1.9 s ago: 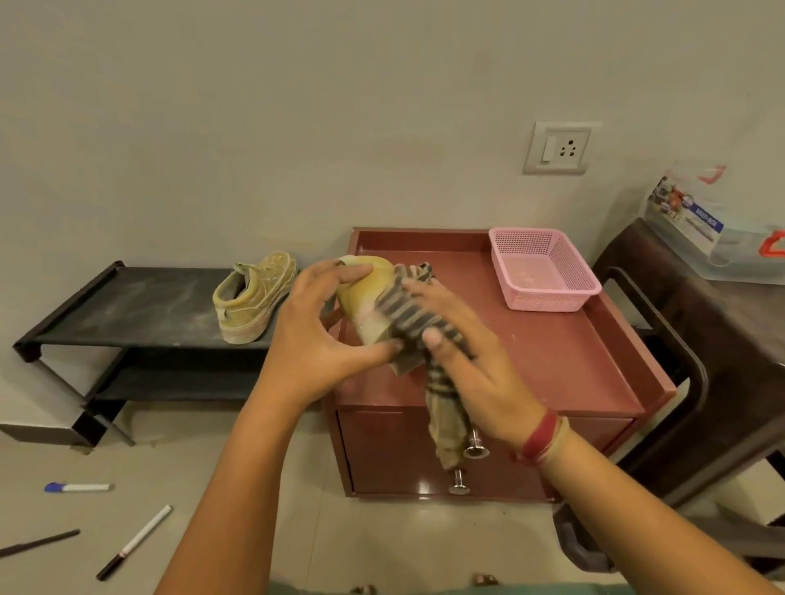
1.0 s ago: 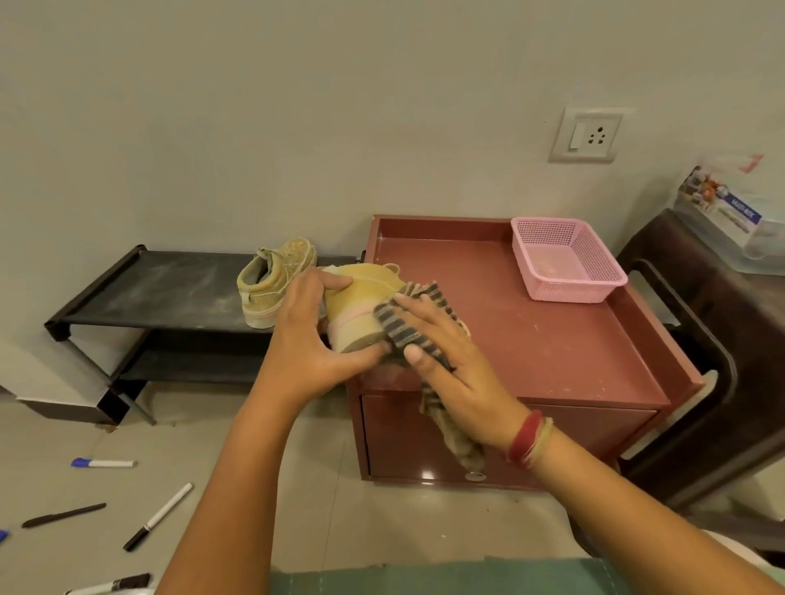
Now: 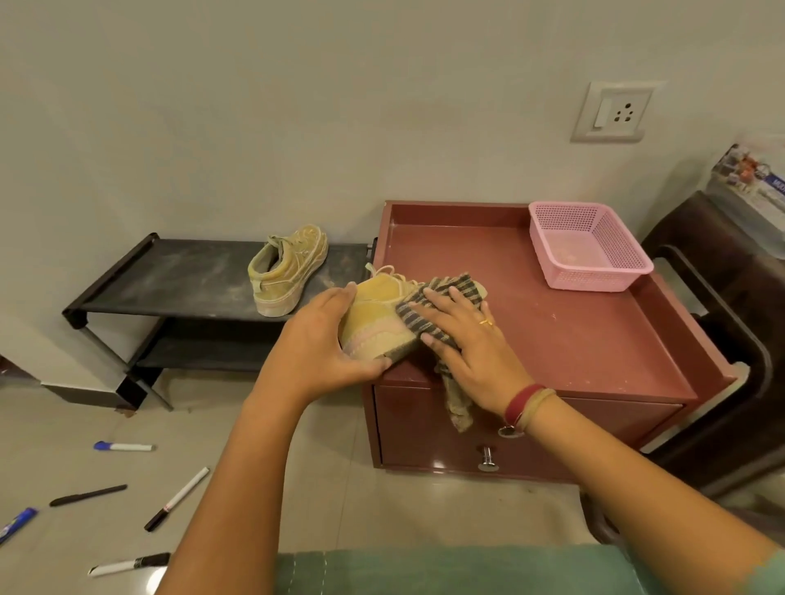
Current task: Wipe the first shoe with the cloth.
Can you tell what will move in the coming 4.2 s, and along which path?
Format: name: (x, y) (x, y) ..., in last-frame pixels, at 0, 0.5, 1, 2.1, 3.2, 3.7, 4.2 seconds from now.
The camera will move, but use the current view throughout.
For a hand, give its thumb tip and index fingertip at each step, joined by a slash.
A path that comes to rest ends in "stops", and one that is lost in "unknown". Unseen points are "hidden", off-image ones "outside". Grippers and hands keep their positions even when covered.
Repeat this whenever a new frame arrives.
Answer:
yellow sneaker: (383, 319) (370, 311) (390, 314) (401, 318) (402, 312) (400, 321) (408, 322)
striped cloth: (439, 313) (415, 325) (456, 304) (470, 330) (514, 334) (470, 334) (492, 363)
left hand: (394, 363)/(357, 278) (380, 360)/(349, 284) (395, 343)/(362, 274) (394, 354)/(373, 288) (407, 342)/(359, 266) (407, 351)/(366, 269) (408, 349)/(361, 270)
right hand: (428, 329)/(413, 295) (383, 358)/(363, 322) (422, 315)/(412, 282) (455, 305)/(448, 279) (518, 281)/(508, 277) (455, 335)/(447, 300) (479, 318)/(474, 300)

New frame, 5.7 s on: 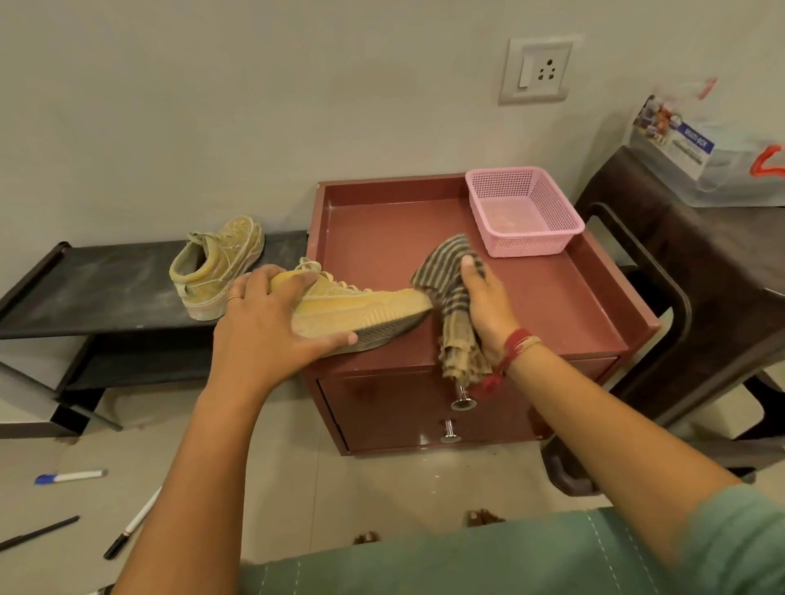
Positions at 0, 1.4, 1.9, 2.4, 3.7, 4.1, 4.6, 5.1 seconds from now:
yellow sneaker: (347, 309) (320, 305) (285, 282) (312, 303) (314, 324) (346, 316) stops
striped cloth: (454, 301) (428, 263) (329, 284) (393, 282) (391, 308) (428, 303) (412, 303) (412, 307)
left hand: (354, 334)/(313, 273) (313, 352)/(276, 255) (344, 323)/(301, 219) (318, 331)/(292, 245) (330, 370)/(289, 271) (331, 368)/(306, 267) stops
right hand: (460, 257)/(448, 257) (427, 233)/(412, 227) (323, 323)/(303, 271) (383, 270)/(375, 238) (361, 348)/(345, 304) (421, 281)/(418, 250) (416, 294)/(417, 272) (394, 334)/(384, 290)

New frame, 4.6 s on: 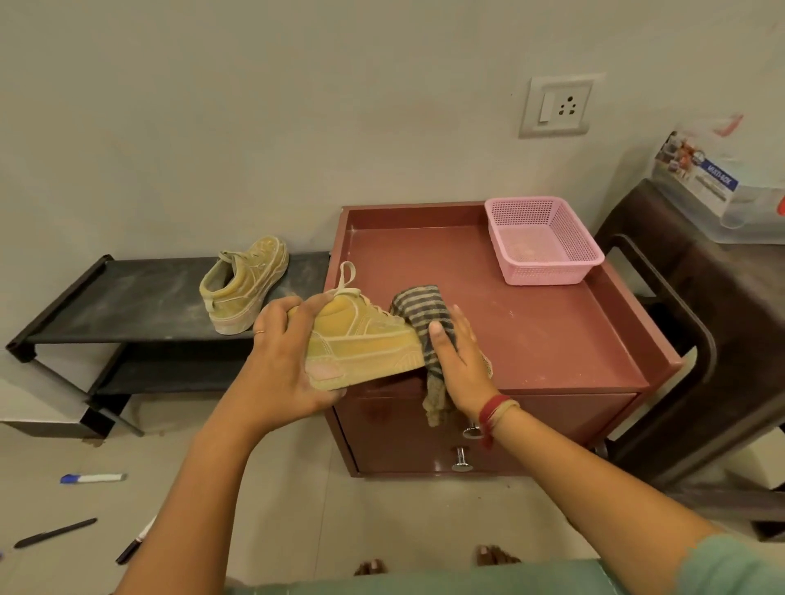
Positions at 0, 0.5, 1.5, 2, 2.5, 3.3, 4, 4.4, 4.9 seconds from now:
yellow sneaker: (362, 341) (357, 340) (348, 342) (340, 290) (355, 305) (357, 309) (367, 308) (352, 300) (384, 302)
striped cloth: (426, 329) (425, 334) (458, 342) (451, 277) (473, 322) (484, 285) (473, 313) (467, 295) (512, 291)
left hand: (350, 391)/(333, 295) (347, 390)/(330, 293) (420, 363)/(403, 299) (390, 331)/(389, 285) (363, 353)/(388, 307) (383, 356)/(406, 312) (426, 339)/(415, 304) (425, 325)/(416, 295) (447, 335)/(444, 299)
right hand: (430, 320)/(432, 298) (406, 360)/(398, 315) (449, 315)/(440, 312) (442, 328)/(421, 275) (497, 271)/(481, 269) (485, 267)/(478, 250) (486, 272)/(458, 280) (458, 319)/(443, 277) (517, 282)/(501, 261)

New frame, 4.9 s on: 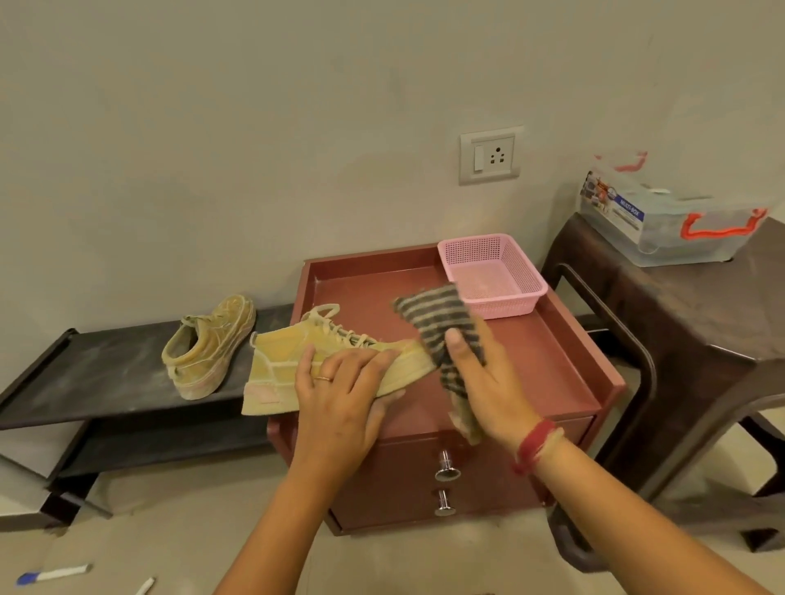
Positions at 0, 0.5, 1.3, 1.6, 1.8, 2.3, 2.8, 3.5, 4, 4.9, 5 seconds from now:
yellow sneaker: (329, 358) (314, 359) (346, 379) (338, 381) (335, 382) (294, 369) (341, 377) (333, 386) (346, 375) (351, 382) (351, 390)
striped cloth: (443, 337) (441, 349) (430, 391) (428, 384) (429, 376) (343, 374) (441, 353) (399, 362) (449, 342) (462, 380) (463, 372)
left hand: (392, 384)/(386, 349) (397, 376)/(390, 344) (361, 426)/(350, 322) (288, 428)/(295, 321) (296, 437)/(289, 344) (335, 417)/(303, 327) (326, 427)/(305, 330) (324, 445)/(304, 348) (345, 428)/(307, 321) (324, 445)/(312, 344) (312, 460)/(304, 362)
right hand: (444, 329)/(431, 310) (441, 343)/(428, 329) (410, 382)/(402, 370) (413, 382)/(407, 362) (413, 366)/(405, 358) (326, 427)/(291, 386) (423, 337)/(418, 327) (395, 391)/(379, 358) (439, 327)/(434, 310) (445, 353)/(437, 349) (449, 339)/(443, 333)

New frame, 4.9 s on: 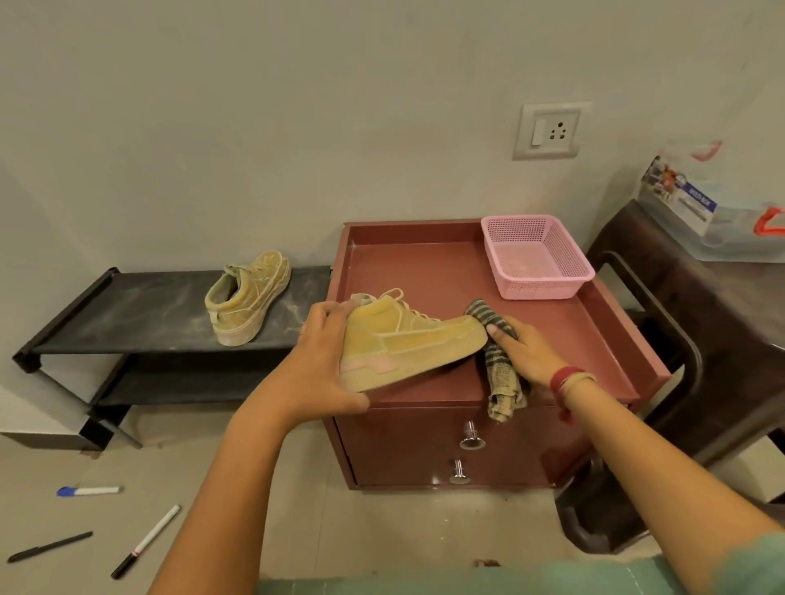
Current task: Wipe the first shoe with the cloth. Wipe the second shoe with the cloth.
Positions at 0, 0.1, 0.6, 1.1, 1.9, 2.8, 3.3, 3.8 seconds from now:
yellow sneaker: (399, 341) (397, 349) (383, 300) (262, 269) (304, 293) (292, 300) stops
yellow sneaker: (247, 297) (247, 297) (247, 297) (247, 297) (247, 297) (245, 293) (219, 273) (363, 278)
striped cloth: (498, 356) (500, 347) (502, 377) (453, 310) (441, 351) (441, 351) (441, 351) (486, 344)
left hand: (369, 397)/(364, 301) (356, 411)/(354, 318) (367, 382)/(346, 304) (275, 340)/(235, 269) (318, 337)/(290, 290) (242, 357)/(227, 299) (203, 326)/(191, 262) (358, 354)/(333, 240)
right hand: (488, 326)/(478, 321) (494, 313)/(486, 307) (509, 328)/(497, 330) (434, 339)/(417, 313) (389, 364)/(386, 332) (376, 373)/(379, 334) (411, 364)/(387, 338) (492, 346)/(479, 321)

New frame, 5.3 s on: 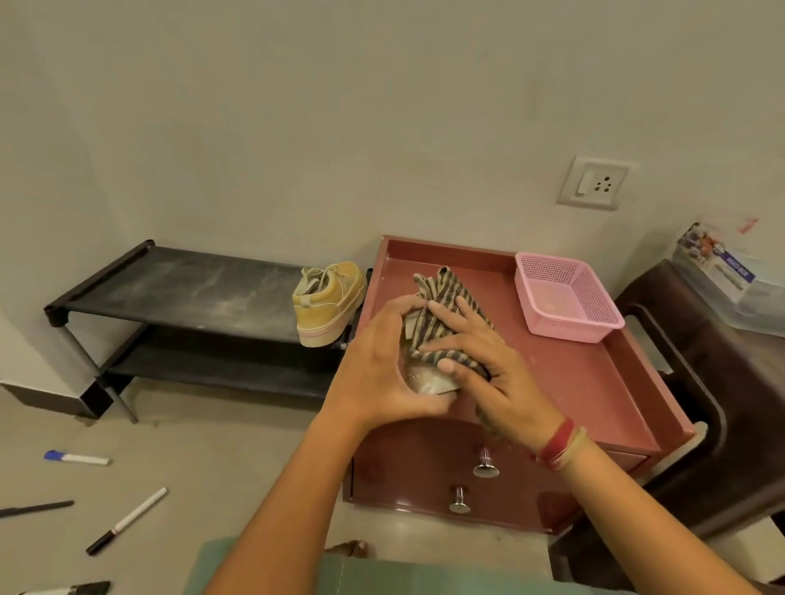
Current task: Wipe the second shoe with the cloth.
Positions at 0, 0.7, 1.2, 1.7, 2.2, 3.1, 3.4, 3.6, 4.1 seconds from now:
yellow sneaker: (426, 356) (427, 328) (420, 330) (414, 333) (397, 332) (397, 341) (395, 341) (397, 340) (402, 339)
striped cloth: (448, 321) (467, 327) (446, 311) (444, 316) (434, 321) (438, 332) (434, 332) (443, 333) (468, 339)
left hand: (457, 391)/(427, 299) (451, 364)/(413, 284) (444, 365)/(401, 281) (433, 375)/(395, 282) (429, 367)/(394, 283) (417, 389)/(398, 301) (417, 387)/(398, 301) (418, 388)/(397, 300) (389, 390)/(378, 297)
right hand: (439, 356)/(418, 342) (442, 309)/(428, 293) (424, 311)/(404, 297) (431, 316)/(410, 304) (421, 326)/(405, 307) (421, 346)/(406, 320) (420, 343)/(407, 319) (423, 334)/(412, 310) (473, 295)/(466, 285)

